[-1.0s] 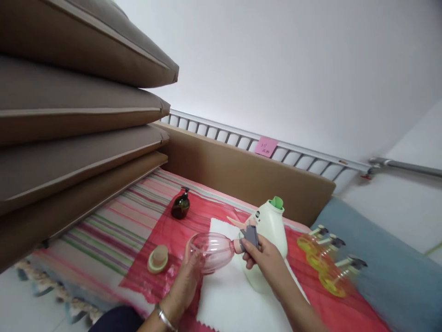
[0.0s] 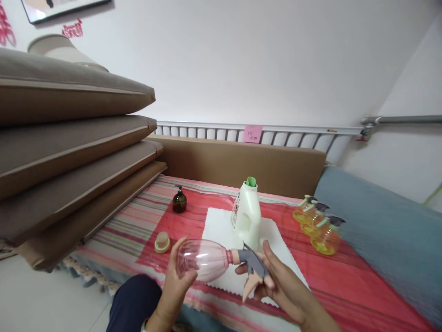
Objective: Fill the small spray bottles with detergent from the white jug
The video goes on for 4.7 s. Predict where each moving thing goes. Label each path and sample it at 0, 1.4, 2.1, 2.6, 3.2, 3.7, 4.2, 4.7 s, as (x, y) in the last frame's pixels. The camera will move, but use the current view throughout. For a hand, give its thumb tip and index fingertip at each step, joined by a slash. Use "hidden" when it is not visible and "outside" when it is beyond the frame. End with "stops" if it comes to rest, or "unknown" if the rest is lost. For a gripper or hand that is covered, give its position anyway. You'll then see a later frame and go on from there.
clear pink spray bottle: (204, 260) (205, 260) (211, 278) (212, 275) (195, 259) (169, 263) (174, 266) (220, 284)
grey and pink trigger spray head: (252, 265) (251, 257) (257, 259) (259, 250) (276, 231) (216, 231) (205, 221) (208, 220)
left hand: (196, 264)/(185, 239) (197, 260)/(189, 239) (214, 309)/(195, 264) (218, 308)/(198, 271) (182, 256)/(179, 245) (154, 258)/(171, 253) (156, 261)/(174, 257) (206, 278)/(209, 264)
right hand: (259, 243)/(240, 258) (246, 265)/(239, 245) (243, 253)/(239, 257) (243, 249)/(246, 249) (261, 227)/(257, 224) (216, 232)/(217, 238) (206, 231)/(210, 226) (217, 298)/(224, 262)

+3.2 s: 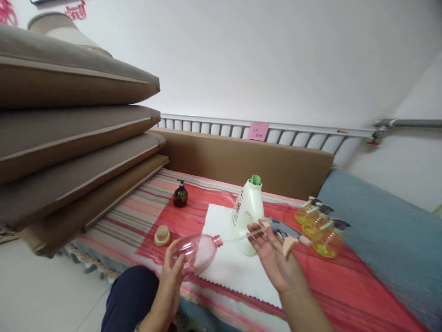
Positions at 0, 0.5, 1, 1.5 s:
clear pink spray bottle: (195, 255) (168, 256) (174, 260) (219, 280)
grey and pink trigger spray head: (283, 232) (217, 228) (206, 217) (209, 216)
left hand: (183, 250)/(179, 240) (154, 250)/(171, 247) (155, 253)/(173, 251) (205, 273)/(208, 259)
right hand: (266, 227)/(261, 223) (216, 228)/(217, 234) (206, 227)/(210, 222) (216, 293)/(223, 258)

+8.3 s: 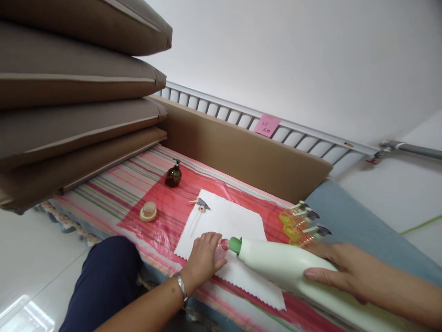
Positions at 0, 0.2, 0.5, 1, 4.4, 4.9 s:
clear pink spray bottle: (220, 251) (220, 251) (219, 250) (220, 250) (219, 250) (209, 250)
white detergent jug: (297, 274) (297, 274) (298, 274) (299, 275) (299, 276) (273, 241)
left hand: (223, 262)/(224, 239) (224, 262)/(224, 238) (223, 261)/(221, 236) (223, 262)/(223, 241) (222, 262)/(222, 239) (211, 261)/(210, 232)

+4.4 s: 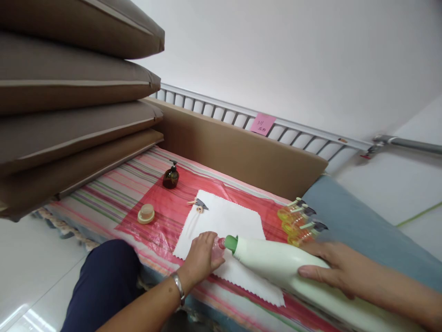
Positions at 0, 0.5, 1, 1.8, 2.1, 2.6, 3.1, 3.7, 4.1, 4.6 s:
clear pink spray bottle: (217, 249) (207, 249) (170, 226) (168, 230) (168, 232) (173, 235) (190, 241) (204, 246) stops
grey and pink trigger spray head: (200, 204) (200, 204) (200, 204) (200, 204) (198, 204) (203, 193) (246, 206) (232, 226) (219, 233) (218, 234)
white detergent jug: (294, 271) (269, 238) (254, 219) (238, 204) stops
left hand: (221, 261)/(220, 238) (210, 261)/(208, 232) (176, 230)/(168, 211) (170, 239)/(162, 216) (170, 244)/(164, 220) (176, 249)/(170, 219) (193, 259)/(187, 225) (204, 262)/(201, 230) (206, 264)/(203, 229) (206, 266)/(204, 230)

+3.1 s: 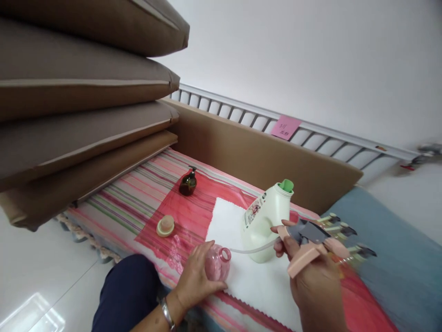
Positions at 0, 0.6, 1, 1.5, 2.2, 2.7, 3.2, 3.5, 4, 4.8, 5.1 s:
clear pink spray bottle: (218, 264) (233, 270) (232, 269) (231, 269) (233, 271) (232, 271) (232, 272) (231, 271) (231, 275) (231, 283) (231, 284)
grey and pink trigger spray head: (309, 240) (278, 256) (256, 260) (254, 260) (250, 259) (256, 269) (254, 264) (250, 264) (251, 259) (244, 253) (245, 254)
left hand: (223, 287)/(213, 243) (235, 290)/(229, 249) (237, 293)/(232, 250) (238, 296)/(232, 250) (238, 296)/(230, 250) (237, 294)/(229, 250) (239, 293)/(230, 250) (238, 296)/(230, 251) (264, 288)/(255, 245) (246, 259)/(253, 250) (248, 262)/(256, 254)
right hand: (282, 231)/(285, 224) (266, 256)/(265, 244) (249, 259)/(246, 248) (246, 261)/(244, 251) (241, 260)/(242, 253) (256, 278)/(249, 248) (247, 267)/(244, 253) (244, 263)/(243, 257) (240, 260)/(240, 256) (237, 260)/(235, 246) (235, 260)/(234, 247)

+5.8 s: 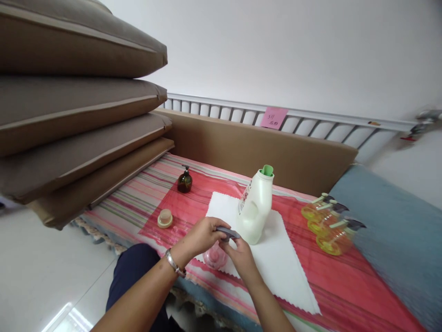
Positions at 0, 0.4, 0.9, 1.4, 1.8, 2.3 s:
left hand: (226, 236)/(233, 231) (226, 236)/(233, 232) (225, 237)/(232, 233) (224, 236)/(230, 231) (221, 235)/(225, 227) (211, 236)/(210, 220)
right hand: (220, 239)/(221, 231) (220, 241)/(222, 233) (219, 240)/(221, 232) (219, 238)/(221, 231) (225, 240)/(226, 229) (229, 243)/(228, 241)

